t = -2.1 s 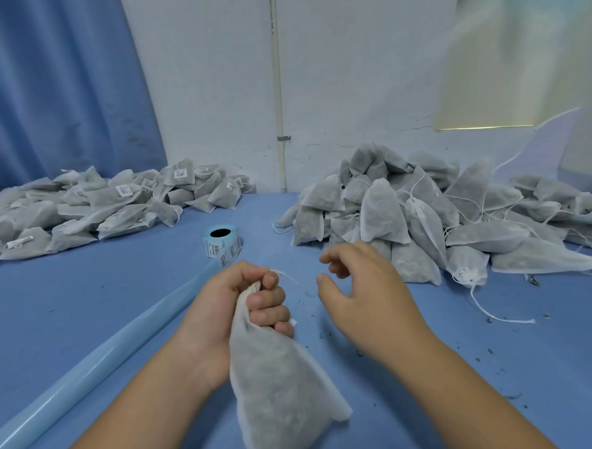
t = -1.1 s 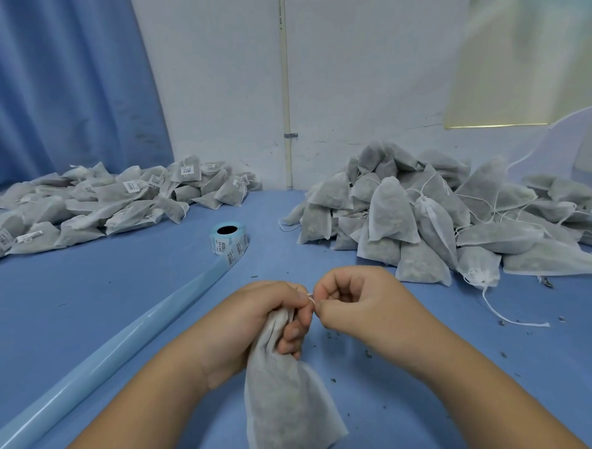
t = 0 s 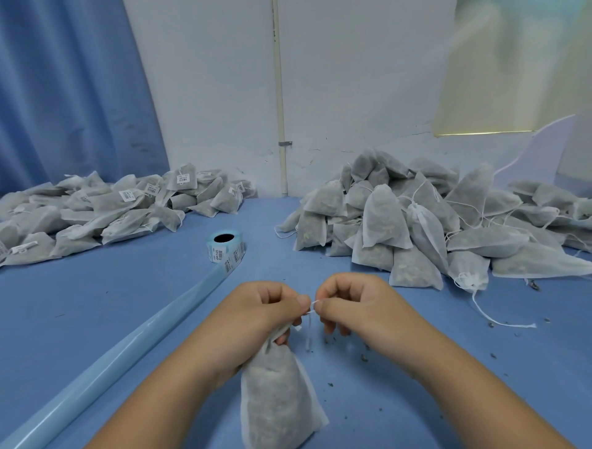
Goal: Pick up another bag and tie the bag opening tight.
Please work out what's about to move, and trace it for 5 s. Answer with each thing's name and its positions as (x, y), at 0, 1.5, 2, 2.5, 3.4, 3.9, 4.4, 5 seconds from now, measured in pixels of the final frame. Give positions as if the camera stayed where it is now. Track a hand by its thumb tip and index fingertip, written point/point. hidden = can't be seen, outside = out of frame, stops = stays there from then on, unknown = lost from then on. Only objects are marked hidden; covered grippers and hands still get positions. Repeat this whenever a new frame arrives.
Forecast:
white filled drawstring bag: (279, 393) (281, 395) (283, 398) (288, 394) (288, 391) (290, 391) (288, 387) (282, 371)
left hand: (311, 299)/(307, 319) (308, 292)/(309, 311) (308, 292)/(306, 323) (313, 293)/(318, 306) (307, 285)/(314, 293) (306, 283)/(312, 288) (305, 286)/(309, 293) (298, 278)/(304, 290)
right hand: (312, 305)/(315, 313) (308, 304)/(312, 319) (312, 306)/(312, 319) (302, 310)/(314, 323) (307, 303)/(311, 304) (310, 296)/(310, 309) (316, 304)/(316, 313) (343, 293)/(362, 288)

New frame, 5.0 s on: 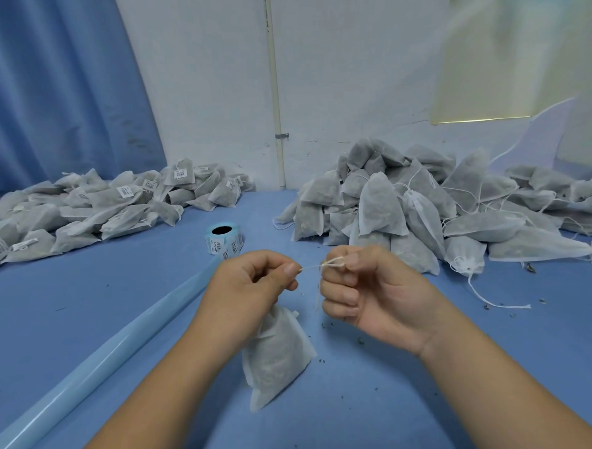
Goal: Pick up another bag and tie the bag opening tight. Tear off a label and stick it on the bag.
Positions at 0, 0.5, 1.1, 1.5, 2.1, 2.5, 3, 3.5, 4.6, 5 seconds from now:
white filled drawstring bag: (278, 352) (278, 355) (285, 330) (285, 313) (253, 279) (213, 275) (225, 284) (223, 285) (294, 327) (288, 331)
white barcode label: hidden hidden hidden hidden hidden hidden hidden hidden (287, 270) (269, 275)
left hand: (293, 263)/(298, 275) (301, 271)/(304, 286) (306, 284)/(284, 311) (283, 253)/(266, 294) (241, 261)/(239, 266) (187, 267)/(195, 259) (192, 267)/(206, 257) (189, 267)/(195, 262) (264, 296)/(269, 285) (271, 294)/(274, 284)
right hand: (335, 273)/(354, 270) (344, 258)/(365, 261) (366, 236)/(379, 243) (297, 315)/(298, 314) (305, 304)/(273, 295) (250, 287)/(237, 287) (219, 254)/(235, 263) (229, 259)/(232, 264) (297, 279)/(285, 258) (277, 307)/(261, 276)

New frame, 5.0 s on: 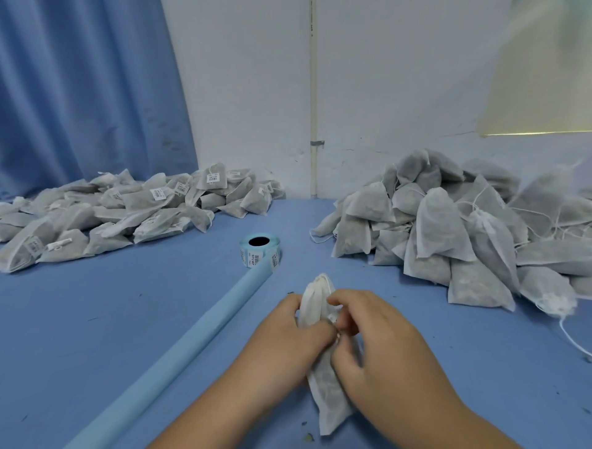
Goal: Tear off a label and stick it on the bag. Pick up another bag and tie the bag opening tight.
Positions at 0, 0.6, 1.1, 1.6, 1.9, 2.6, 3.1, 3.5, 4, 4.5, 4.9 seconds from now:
white filled drawstring bag: (324, 356) (321, 342) (360, 354) (322, 305) (251, 274) (182, 183) stops
white filled drawstring bag: (443, 227) (443, 227) (443, 227) (443, 227) (443, 227) (443, 227) (443, 227) (446, 227) (433, 227) (377, 271) (336, 315)
white barcode label: (336, 308) (304, 318) (337, 325) (284, 271) (195, 240) hidden hidden hidden hidden hidden hidden
left hand: (333, 328)/(331, 314) (309, 305)/(318, 307) (343, 338)/(343, 306) (276, 263)/(291, 271) (170, 259)/(210, 246) (208, 248)/(232, 252) (321, 288)/(333, 284) (366, 313)/(383, 307) (360, 308)/(375, 301) (357, 252)/(342, 251) (353, 279)/(358, 286)
right hand: (340, 345)/(322, 306) (306, 365)/(290, 315) (338, 321)/(341, 334) (268, 298)/(265, 294) (210, 258)/(216, 269) (268, 262)/(250, 256) (395, 274)/(377, 268) (432, 249)/(457, 241) (441, 249)/(436, 253) (377, 296)/(385, 308) (371, 295)/(369, 305)

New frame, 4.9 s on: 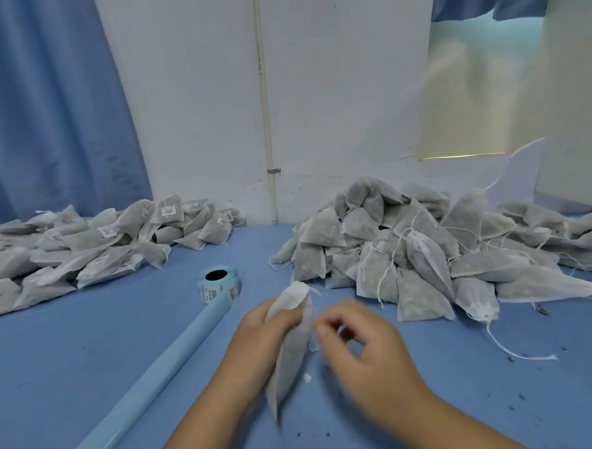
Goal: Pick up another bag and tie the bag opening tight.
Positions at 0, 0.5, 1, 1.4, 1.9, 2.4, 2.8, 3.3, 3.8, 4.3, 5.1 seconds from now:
white filled drawstring bag: (290, 347) (291, 332) (256, 365) (300, 365) (306, 389) (314, 417) (309, 424) (306, 434) (289, 439) (295, 432) (292, 433)
left hand: (304, 310)/(309, 316) (294, 325)/(310, 312) (337, 364)/(355, 375) (313, 303)/(332, 300) (335, 333)/(341, 356) (312, 314)/(302, 332) (323, 319)/(316, 343) (337, 340)/(323, 360) (339, 341)/(331, 358) (339, 326)/(329, 346) (325, 315)/(326, 339)
right hand: (317, 326)/(314, 337) (335, 316)/(320, 323) (345, 299)/(334, 303) (336, 309)/(323, 316) (343, 307)/(335, 312) (349, 297)/(337, 289) (323, 326)/(326, 338) (324, 339)/(328, 350) (333, 349)/(327, 357) (337, 345)/(333, 353) (324, 329)/(319, 335)

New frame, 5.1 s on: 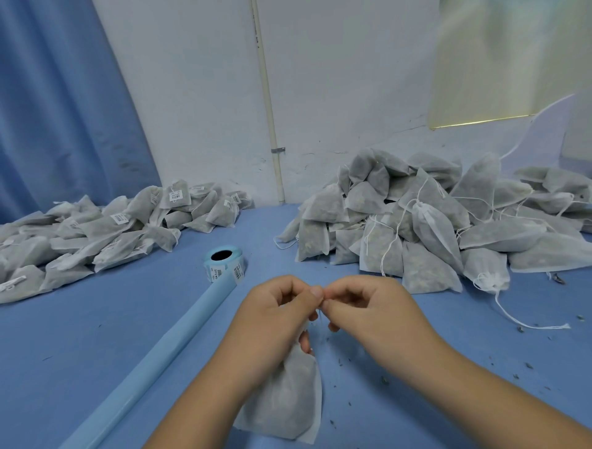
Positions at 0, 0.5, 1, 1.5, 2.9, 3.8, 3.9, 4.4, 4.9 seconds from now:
white filled drawstring bag: (287, 398) (285, 399) (293, 403) (295, 400) (266, 379) (309, 361) (309, 359) (299, 333) (286, 317)
left hand: (320, 287)/(320, 310) (319, 290)/(319, 311) (319, 285)/(321, 319) (316, 281)/(321, 313) (309, 289)/(296, 311) (321, 339)/(305, 348) (319, 331)/(300, 340) (299, 286)/(288, 313) (294, 296)/(294, 301)
right hand: (319, 300)/(314, 306) (319, 302)/(318, 318) (321, 306)/(324, 312) (315, 299)/(310, 306) (357, 297)/(377, 295) (377, 251)/(397, 262) (373, 251)/(385, 261) (313, 332)/(312, 337) (308, 336)/(288, 300)

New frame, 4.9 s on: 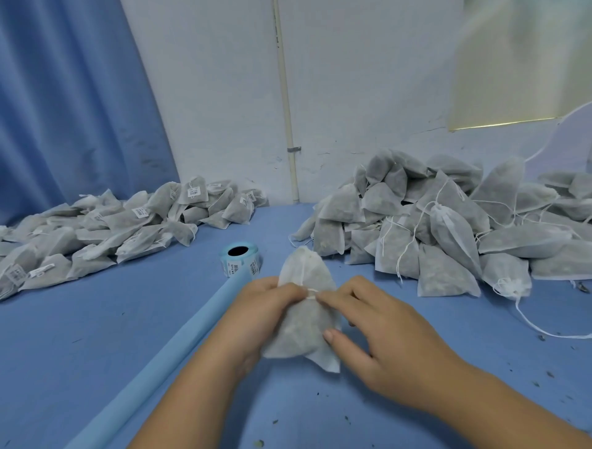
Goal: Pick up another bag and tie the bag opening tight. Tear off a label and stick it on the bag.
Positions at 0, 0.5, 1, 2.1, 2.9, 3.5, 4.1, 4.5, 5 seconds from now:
white filled drawstring bag: (303, 313) (194, 282) (227, 311) (220, 316) (213, 324) (213, 329) (213, 330) (213, 329) (211, 308)
blue roll of barcode labels: (240, 260) (240, 260) (240, 260) (254, 262) (265, 263) stops
white barcode label: hidden hidden hidden (258, 275) (261, 279) (251, 279) (249, 283) (255, 282) (296, 306)
left hand: (311, 292)/(310, 298) (193, 280)/(205, 276) (222, 292)/(222, 298) (201, 287)/(194, 299) (196, 287)/(185, 302) (198, 290)/(188, 305) (201, 290)/(190, 304) (197, 294)/(187, 306) (198, 281)/(192, 296)
right hand: (326, 331)/(306, 296) (286, 338)/(275, 314) (258, 240)/(255, 242) (274, 253)/(255, 261) (272, 267)/(269, 261) (242, 283)/(265, 288) (246, 284)/(250, 292) (252, 292)/(253, 293) (301, 321)/(306, 320)

